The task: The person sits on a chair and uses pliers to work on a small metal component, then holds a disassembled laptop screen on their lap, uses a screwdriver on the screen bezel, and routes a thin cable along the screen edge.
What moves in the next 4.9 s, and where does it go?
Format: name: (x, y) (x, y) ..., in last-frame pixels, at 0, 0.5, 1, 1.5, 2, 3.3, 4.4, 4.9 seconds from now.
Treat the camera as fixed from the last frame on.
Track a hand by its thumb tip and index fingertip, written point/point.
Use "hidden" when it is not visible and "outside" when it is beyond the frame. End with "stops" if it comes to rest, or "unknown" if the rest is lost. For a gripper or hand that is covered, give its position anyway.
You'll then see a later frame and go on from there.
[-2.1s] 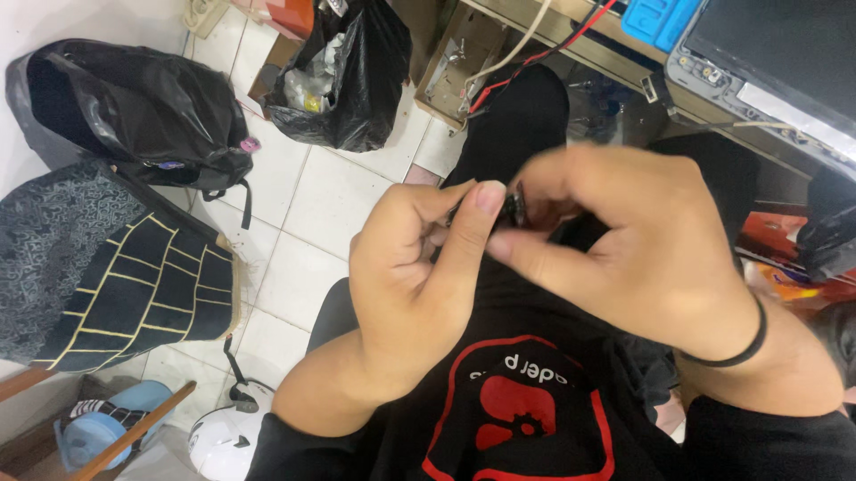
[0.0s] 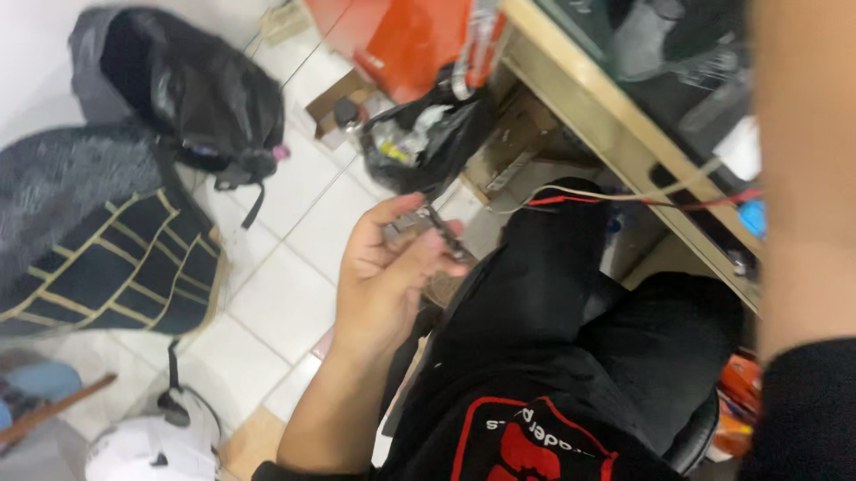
small metal laptop hinge: (439, 230) (423, 232) (431, 270) (443, 322) (449, 323) (457, 322) (421, 269) (467, 259)
blue-handled pliers: hidden hidden hidden (536, 337) (534, 340) (538, 340) (569, 263) hidden
left hand: (429, 242)/(416, 198) (432, 251)/(404, 203) (439, 286)/(412, 226) (454, 331)/(397, 276) (456, 335)/(383, 229) (466, 333)/(402, 298) (438, 279)/(402, 260) (471, 272)/(449, 237)

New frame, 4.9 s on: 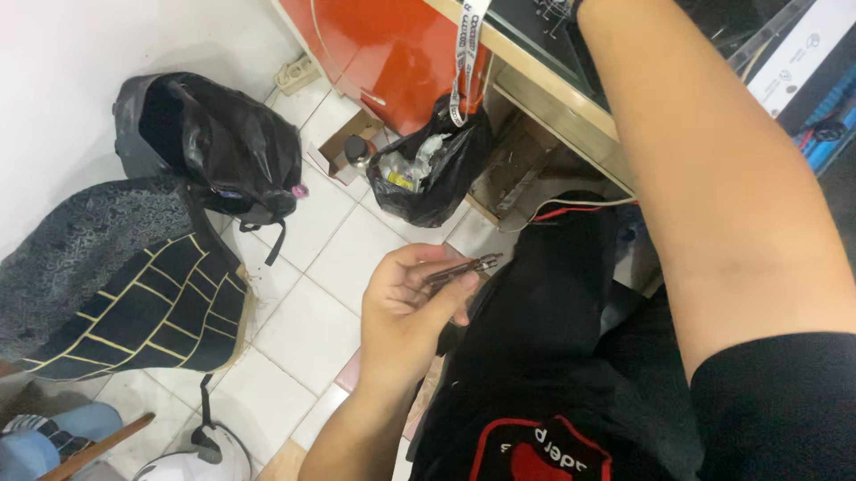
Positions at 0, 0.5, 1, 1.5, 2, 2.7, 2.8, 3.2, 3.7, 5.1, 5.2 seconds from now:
small metal laptop hinge: (463, 270) (480, 277) (521, 316) (545, 329) (558, 336) (566, 372) (562, 366) (558, 334) (691, 353) (776, 287) (776, 286)
left hand: (468, 282)/(444, 250) (492, 289)/(436, 215) (520, 334)/(530, 319) (545, 351)/(558, 340) (536, 343)/(543, 333) (552, 376)/(551, 357) (552, 371)/(549, 351) (553, 347)/(546, 330) (687, 385)/(705, 331) (749, 291)/(758, 260) (751, 291)/(763, 259)

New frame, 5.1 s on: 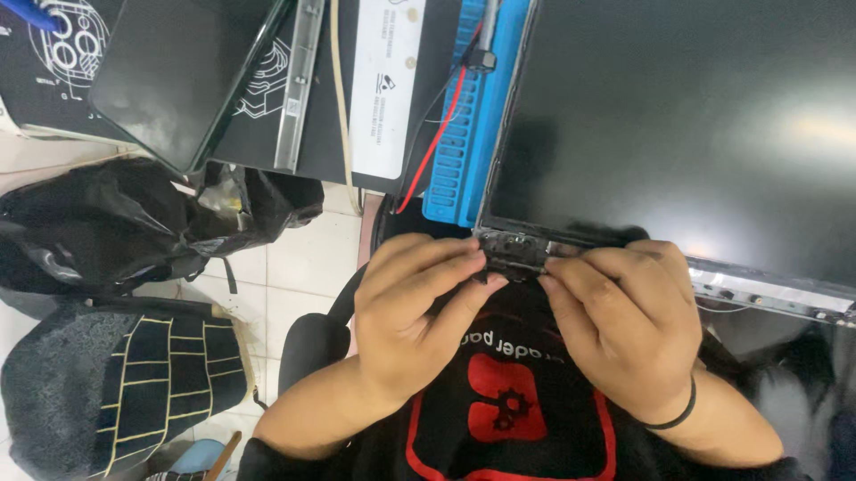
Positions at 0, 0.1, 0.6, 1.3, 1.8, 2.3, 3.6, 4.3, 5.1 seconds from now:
small metal laptop hinge: (515, 267) (515, 265) (516, 251) (514, 249) (506, 248) (466, 250) (514, 250) stops
precision screwdriver: (488, 27) (488, 27) (488, 27) (488, 27) (488, 27) (488, 27) outside outside outside
left hand: (492, 282)/(476, 255) (493, 281)/(479, 254) (497, 283)/(487, 255) (500, 280)/(489, 255) (476, 275)/(469, 255) (444, 275)/(434, 245) (507, 285)/(479, 231) (483, 304)/(454, 224) (413, 110)/(345, 2)
right hand: (547, 273)/(559, 261) (550, 273)/(562, 260) (553, 265)/(560, 254) (550, 269)/(548, 252) (535, 272)/(539, 251) outside outside outside outside

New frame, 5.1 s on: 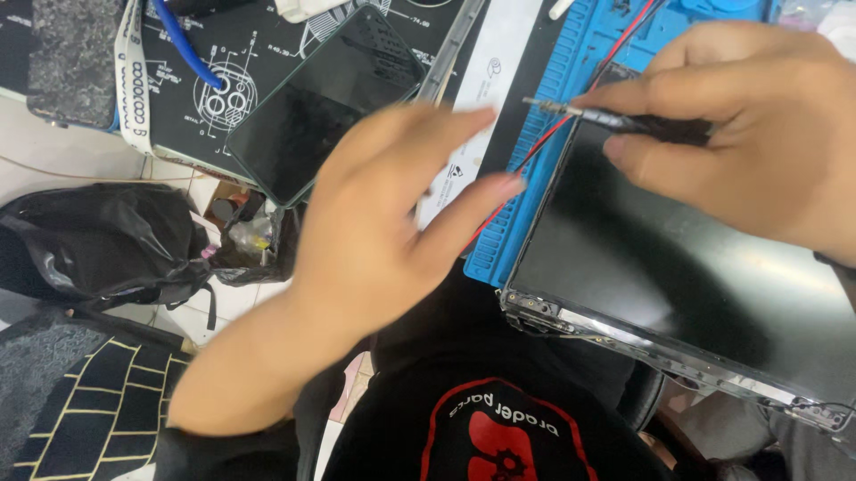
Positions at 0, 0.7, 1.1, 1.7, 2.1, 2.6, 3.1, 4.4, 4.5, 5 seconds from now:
precision screwdriver: (635, 123) (806, 40) (816, 61) (675, 131) (576, 130) (647, 171) (646, 209) (650, 274) (655, 265) (667, 299)
tiny silver screw: hidden hidden hidden hidden hidden (511, 168) (517, 211) (508, 260) (518, 247) (559, 287)
left hand: (501, 201)/(480, 134) (568, 66)/(544, 63) (508, 25)/(509, 11) (498, 30)/(463, 36) (454, 153)/(434, 121) (489, 197)/(495, 149) (496, 222)/(504, 194) (507, 292)/(499, 232) (496, 293)/(483, 185) (476, 337)/(472, 307)
right hand: (626, 153)/(598, 100) (770, 80)/(759, 88) (786, 103)/(786, 103) (651, 141)/(653, 109) (577, 139)/(573, 116) (637, 189)/(627, 144) (641, 230)/(623, 188) (657, 295)/(634, 254) (660, 285)/(641, 245) (708, 329)/(673, 283)

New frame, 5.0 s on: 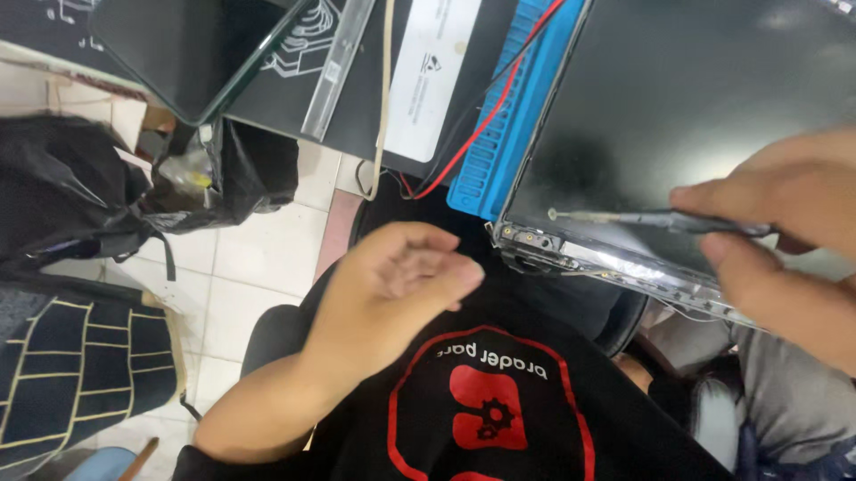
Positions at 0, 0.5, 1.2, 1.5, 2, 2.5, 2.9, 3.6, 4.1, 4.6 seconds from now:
precision screwdriver: (675, 220) (604, 247) hidden hidden hidden hidden hidden (611, 85) (636, 66) (639, 137)
tiny silver screw: (552, 214) hidden hidden hidden hidden hidden hidden (497, 71) (481, 72) (485, 147)
left hand: (462, 276)/(456, 242) (502, 288)/(485, 238) (507, 275)/(504, 230) (511, 272)/(505, 232) (507, 272)/(500, 240) (504, 275)/(499, 245) (509, 273)/(500, 248) (497, 259)/(497, 230) (435, 208)/(412, 154) (472, 171)/(484, 131)
right hand: (719, 251)/(683, 201) (653, 282)/(634, 239) (612, 286)/(630, 269) (626, 310)/(646, 280) (624, 319)/(626, 278) (619, 322)/(615, 274) (622, 309)/(627, 286) (595, 123)/(612, 95) (618, 89)/(623, 50) (637, 164)/(631, 119)

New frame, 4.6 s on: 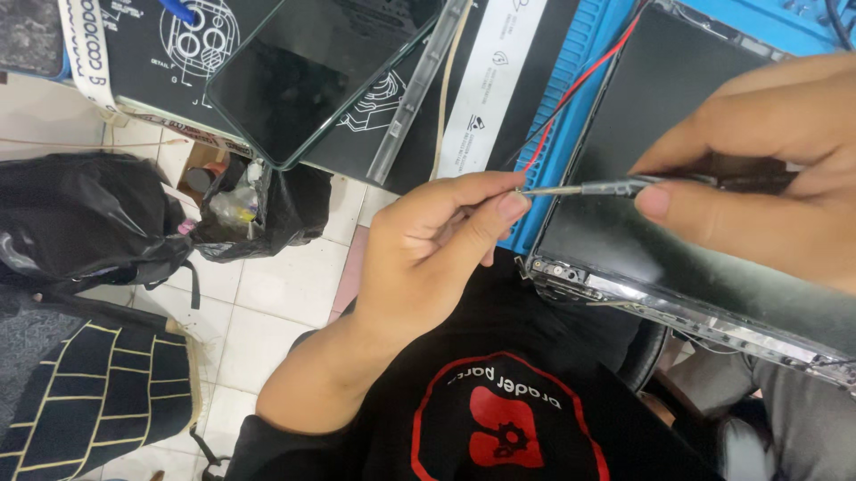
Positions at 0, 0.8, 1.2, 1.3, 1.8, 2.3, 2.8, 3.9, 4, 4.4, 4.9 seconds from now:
precision screwdriver: (655, 186) (655, 210) (665, 229) (669, 232) (677, 225) (690, 216) (626, 268) hidden hidden hidden hidden
tiny silver screw: (519, 191) (514, 210) (532, 230) (530, 234) (539, 230) (559, 220) hidden hidden hidden hidden hidden
left hand: (511, 211)/(521, 178) (524, 224)/(512, 197) (539, 248)/(529, 222) (544, 253)/(534, 227) (551, 249)/(536, 218) (522, 248)/(508, 196) (517, 279)/(513, 290) (532, 268)/(541, 278) (531, 270)/(539, 281) (543, 314)/(532, 290) (544, 313)/(536, 290)
right hand: (655, 209)/(648, 170) (658, 234)/(648, 193) (654, 254)/(654, 217) (653, 257)/(655, 220) (661, 252)/(660, 219) (676, 247)/(680, 211) (644, 296)/(644, 258) (640, 322)/(634, 286) (645, 320)/(641, 294) (640, 358)/(636, 298) (637, 335)/(640, 304)

